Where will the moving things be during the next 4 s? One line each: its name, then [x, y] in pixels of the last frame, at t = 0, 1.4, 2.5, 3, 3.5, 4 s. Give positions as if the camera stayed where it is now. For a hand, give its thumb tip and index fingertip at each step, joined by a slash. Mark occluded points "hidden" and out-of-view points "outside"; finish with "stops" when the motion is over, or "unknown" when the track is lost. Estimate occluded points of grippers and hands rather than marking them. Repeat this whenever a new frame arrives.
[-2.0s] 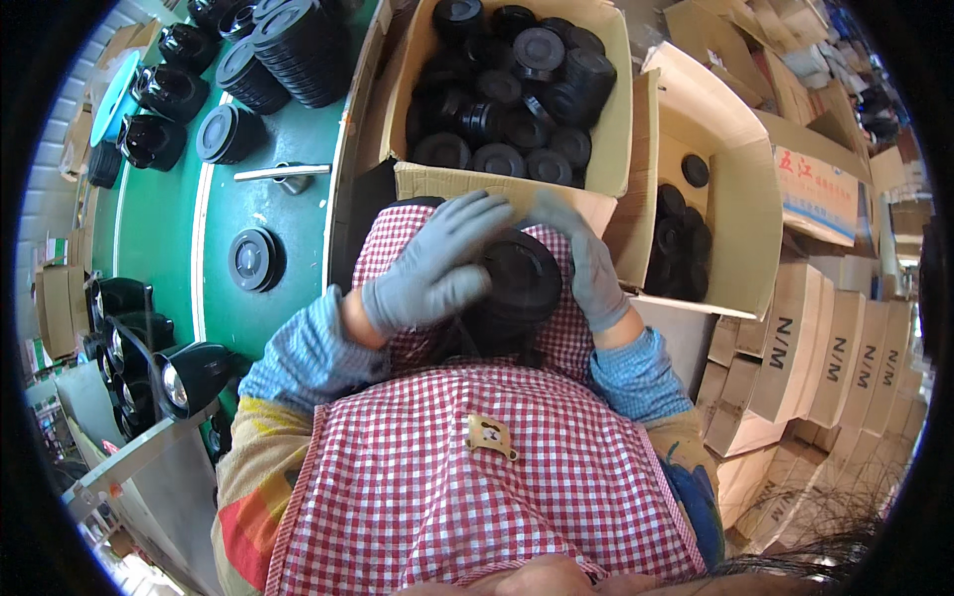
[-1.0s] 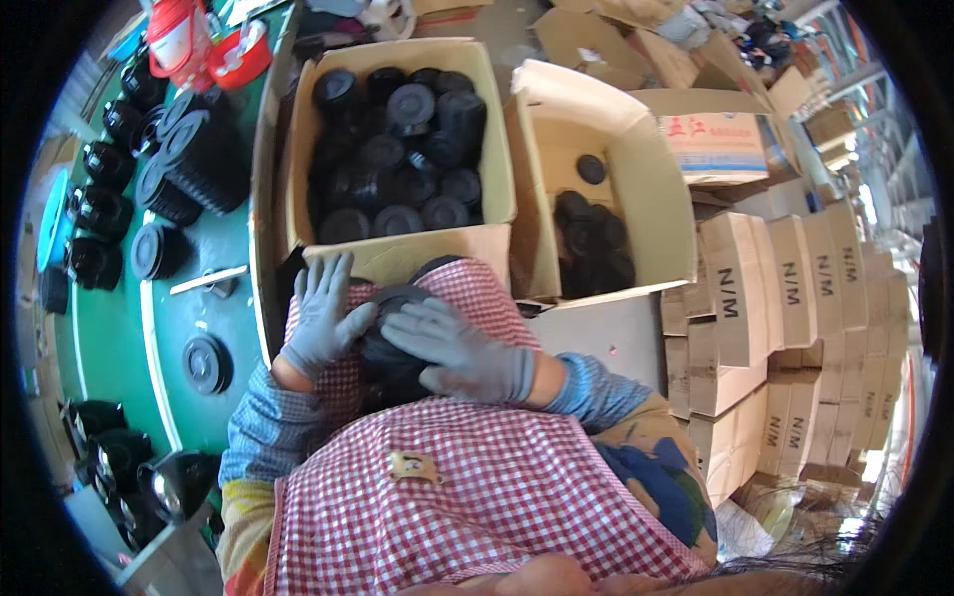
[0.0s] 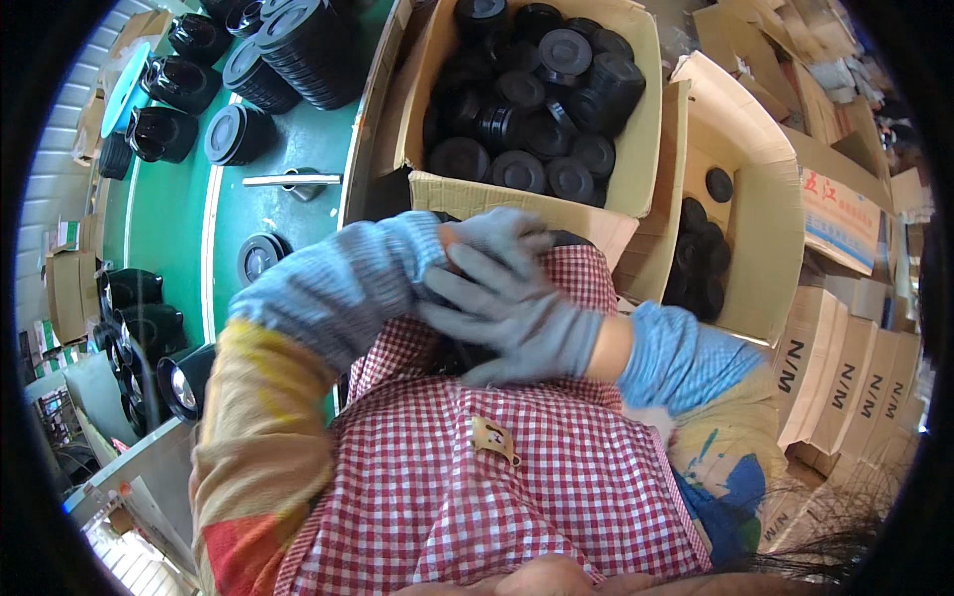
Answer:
black plastic jug body: [470, 346] [501, 336] stops
round black base cap: [499, 298] [505, 297] [523, 313] [508, 285] [490, 278] [521, 292]
metal T-handle wrench: [298, 180] [316, 158] [528, 285] [519, 287] [514, 268] [519, 260]
left hand: [552, 255]/[551, 243] [300, 183]/[293, 178] [511, 295]/[506, 273] [522, 181]/[531, 170] [577, 397]/[562, 363] [454, 274]/[459, 291]
right hand: [469, 372]/[438, 295] [522, 232]/[518, 165] [551, 310]/[528, 269] [545, 274]/[471, 204] [531, 233]/[478, 206] [540, 250]/[542, 233]

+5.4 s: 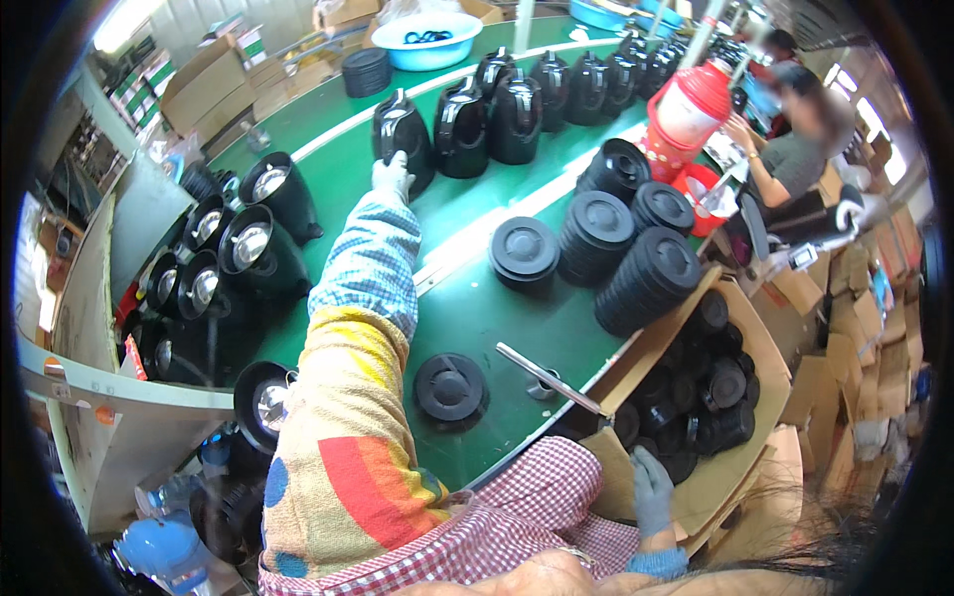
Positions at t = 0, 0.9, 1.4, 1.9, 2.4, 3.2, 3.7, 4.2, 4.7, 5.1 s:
black plastic jug body: [402, 142] [423, 137] stops
black plastic jug body: [283, 197] [372, 141] [628, 585] [592, 575] [604, 574] [627, 578] outside outside stops
round black base cap: [523, 246] [523, 246] [523, 246] [523, 246] [523, 246] [627, 368] [637, 587] [629, 578] stops
left hand: [406, 145]/[396, 157] [359, 192]/[367, 147] [579, 557]/[598, 559] [604, 518]/[622, 526] [568, 372]/[579, 353] [569, 374]/[594, 346] [641, 558]/[647, 559] [628, 561]/[633, 559] [619, 575]/[629, 563] [613, 583]/[623, 569]
right hand: [637, 472]/[639, 455] [682, 518]/[680, 503] outside/[693, 536] outside/[622, 587] [606, 567]/[620, 545] [719, 538]/[727, 505] [648, 580]/[636, 571] [628, 570]/[630, 573] [644, 566]/[636, 547] [640, 557]/[642, 534]

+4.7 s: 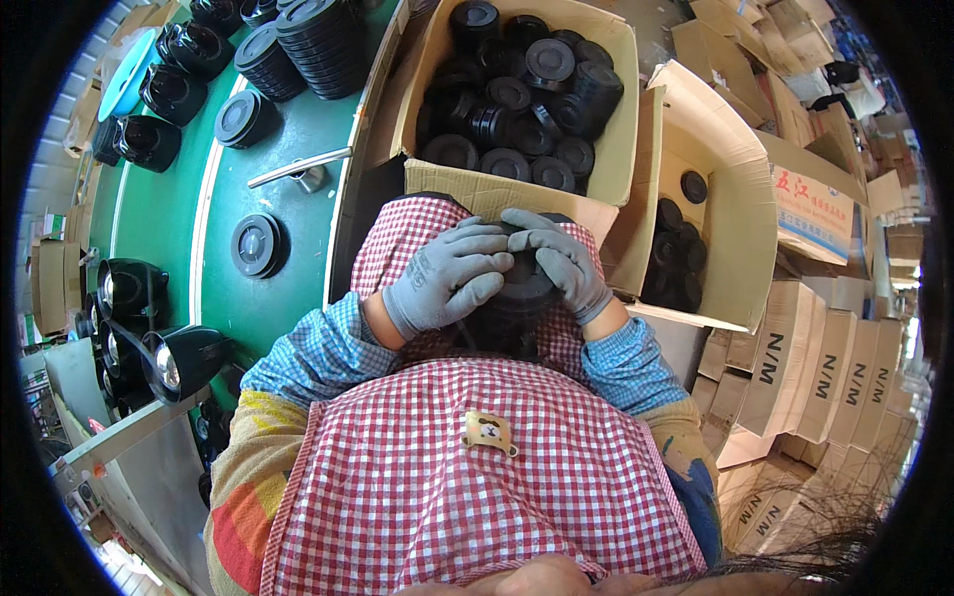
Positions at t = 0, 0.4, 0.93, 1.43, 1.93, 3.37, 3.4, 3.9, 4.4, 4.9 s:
black plastic jug body: [504, 325] [500, 317] [492, 308] [496, 307] [471, 311] hidden hidden [491, 304] stops
round black base cap: [517, 276] [516, 267] [499, 263] [507, 265] [508, 255] hidden hidden [496, 255] [501, 268] [506, 267]
metal T-handle wrench: [304, 170] [304, 170] [304, 170] [304, 170] [304, 170] [304, 170] [304, 170] [303, 171] [505, 227] [504, 237]
left hand: [495, 280]/[509, 261] [503, 295]/[511, 272] [499, 214]/[500, 208] [511, 236]/[529, 222] [557, 222]/[550, 212] [535, 245]/[537, 232] [546, 243]/[543, 231] [284, 188]/[283, 174] [477, 245]/[465, 227] [485, 263]/[482, 243]
right hand: [539, 254]/[512, 241] [531, 249]/[511, 224] [519, 288]/[516, 196] [519, 314]/[488, 230] [459, 346]/[420, 279] [464, 339]/[414, 306] [459, 332]/[411, 302] [529, 192]/[526, 139] [536, 228]/[520, 198] [535, 234]/[519, 216]

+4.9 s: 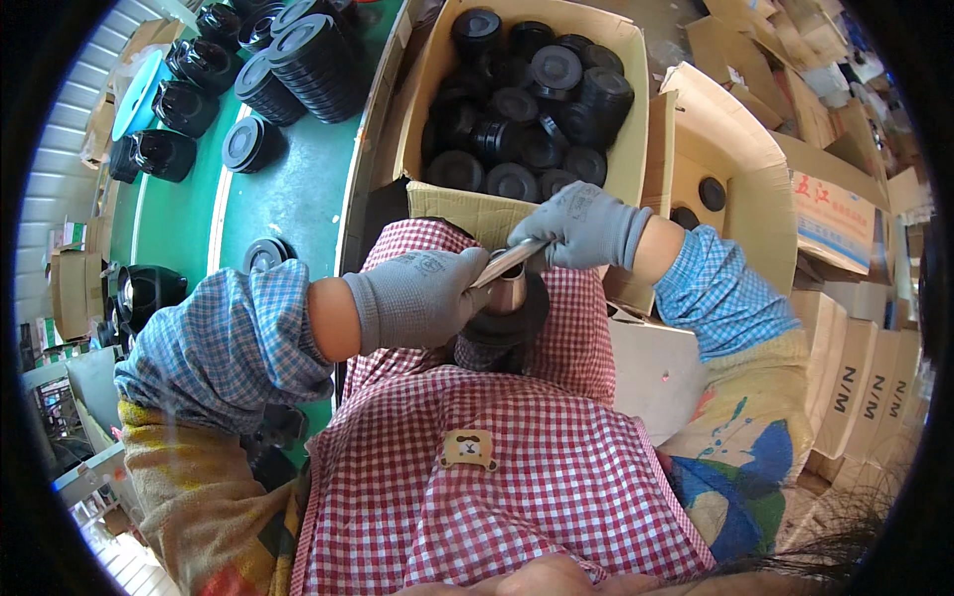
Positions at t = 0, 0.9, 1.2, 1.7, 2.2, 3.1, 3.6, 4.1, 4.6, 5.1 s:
black plastic jug body: [492, 340] [492, 340] [492, 340] [492, 340] [466, 305] [185, 177] [188, 143] stops
black plastic jug body: [151, 294] [151, 294] [151, 294] [151, 294] [151, 294] [151, 294] [151, 294] [142, 281] [354, 255] [482, 338]
round black base cap: [504, 301] [506, 310] [504, 305] [485, 293] [469, 266] hidden hidden hidden hidden hidden
metal T-handle wrench: [504, 268] [508, 282] [505, 272] [498, 245] [610, 217] [285, 203] [294, 197] stops
left hand: [479, 301]/[479, 278] [493, 286]/[492, 275] [491, 284]/[496, 275] [535, 215]/[526, 216] [502, 367]/[524, 368] [192, 181]/[189, 185] [198, 158]/[184, 163] [152, 287]/[138, 267] [293, 294]/[281, 284] [473, 286]/[495, 288]
right hand: [536, 264]/[520, 245] [519, 295]/[491, 268] [522, 286]/[487, 251] [465, 349]/[436, 257] [605, 243]/[624, 200] [336, 221]/[304, 191] [456, 207]/[448, 183] [507, 210]/[500, 189] [503, 245]/[489, 171] [527, 382]/[534, 333]

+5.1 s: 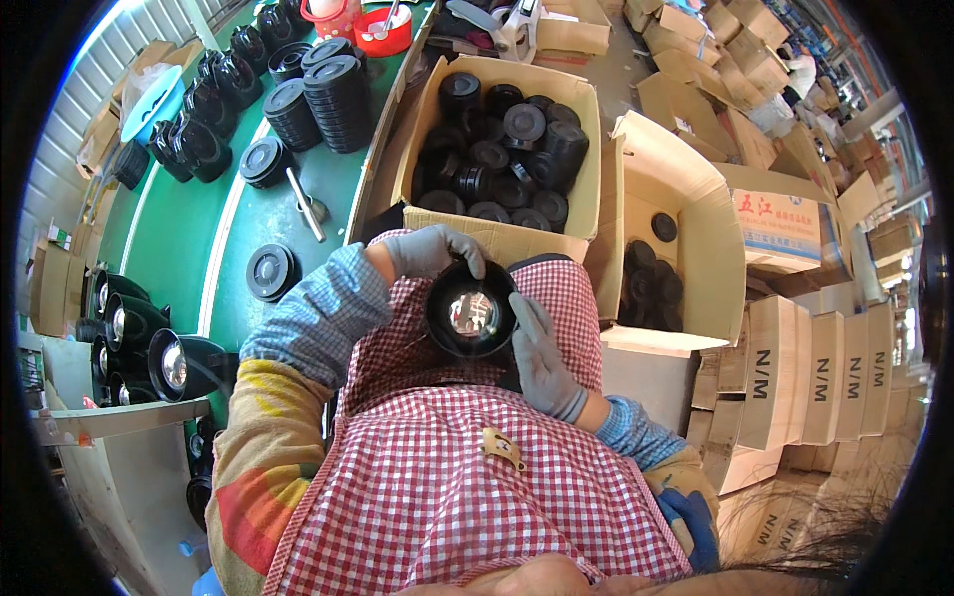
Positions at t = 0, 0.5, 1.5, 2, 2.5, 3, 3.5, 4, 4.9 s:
black plastic jug body: [471, 313] [496, 301] [482, 255] [489, 293] [485, 295] [490, 287] [482, 287] [492, 289] [475, 299]
round black base cap: [261, 159] [261, 159] [496, 216] [500, 275] [499, 274] [496, 265] [485, 266] stops
left hand: [461, 277]/[479, 275] [375, 187]/[379, 170] [433, 214]/[460, 183] [475, 231]/[498, 244] [484, 254]/[491, 239] [479, 236]/[487, 194] [484, 255]/[472, 189] [483, 254]/[473, 197] [526, 237]/[523, 234]
right hand: [514, 340]/[516, 297] [520, 263]/[509, 242] [535, 176]/[490, 184] [520, 260]/[525, 266] [516, 260]/[528, 262] [513, 248]/[502, 217] [501, 282]/[490, 248] [509, 274]/[495, 238] [466, 295]/[432, 244]

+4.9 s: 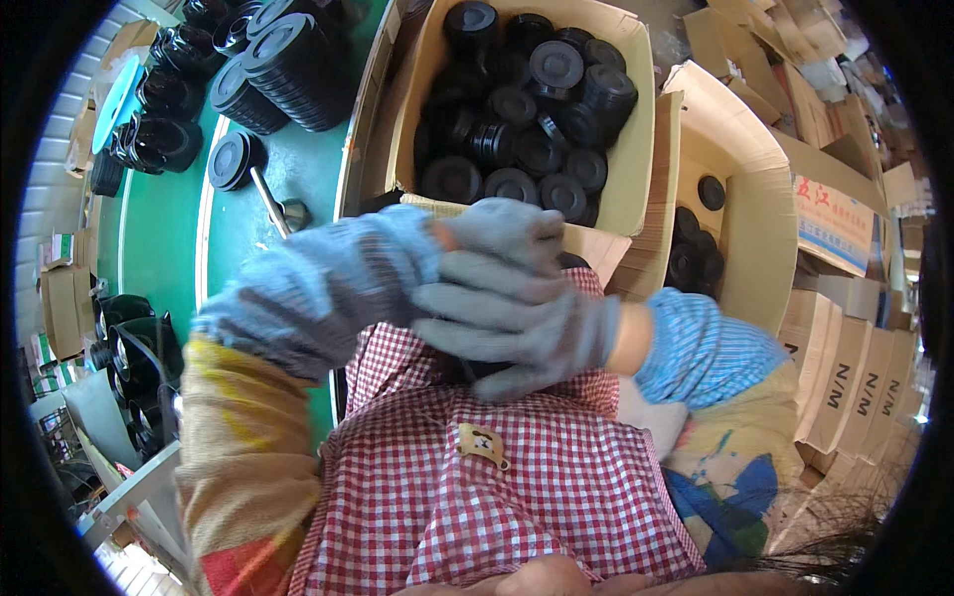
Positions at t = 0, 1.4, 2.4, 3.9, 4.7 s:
round black base cap: [504, 298] [491, 309] [480, 318] [493, 322] [481, 311]
metal T-handle wrench: [280, 210] [280, 210] [281, 216] [480, 272] [506, 296]
left hand: [554, 255]/[552, 243] [465, 265]/[488, 261] [293, 218]/[283, 214] [501, 243]/[498, 243] [588, 382]/[598, 361]
right hand: [472, 377]/[426, 320] [515, 353]/[506, 283] [517, 369]/[508, 289] [496, 391]/[451, 297] [486, 250]/[463, 253]

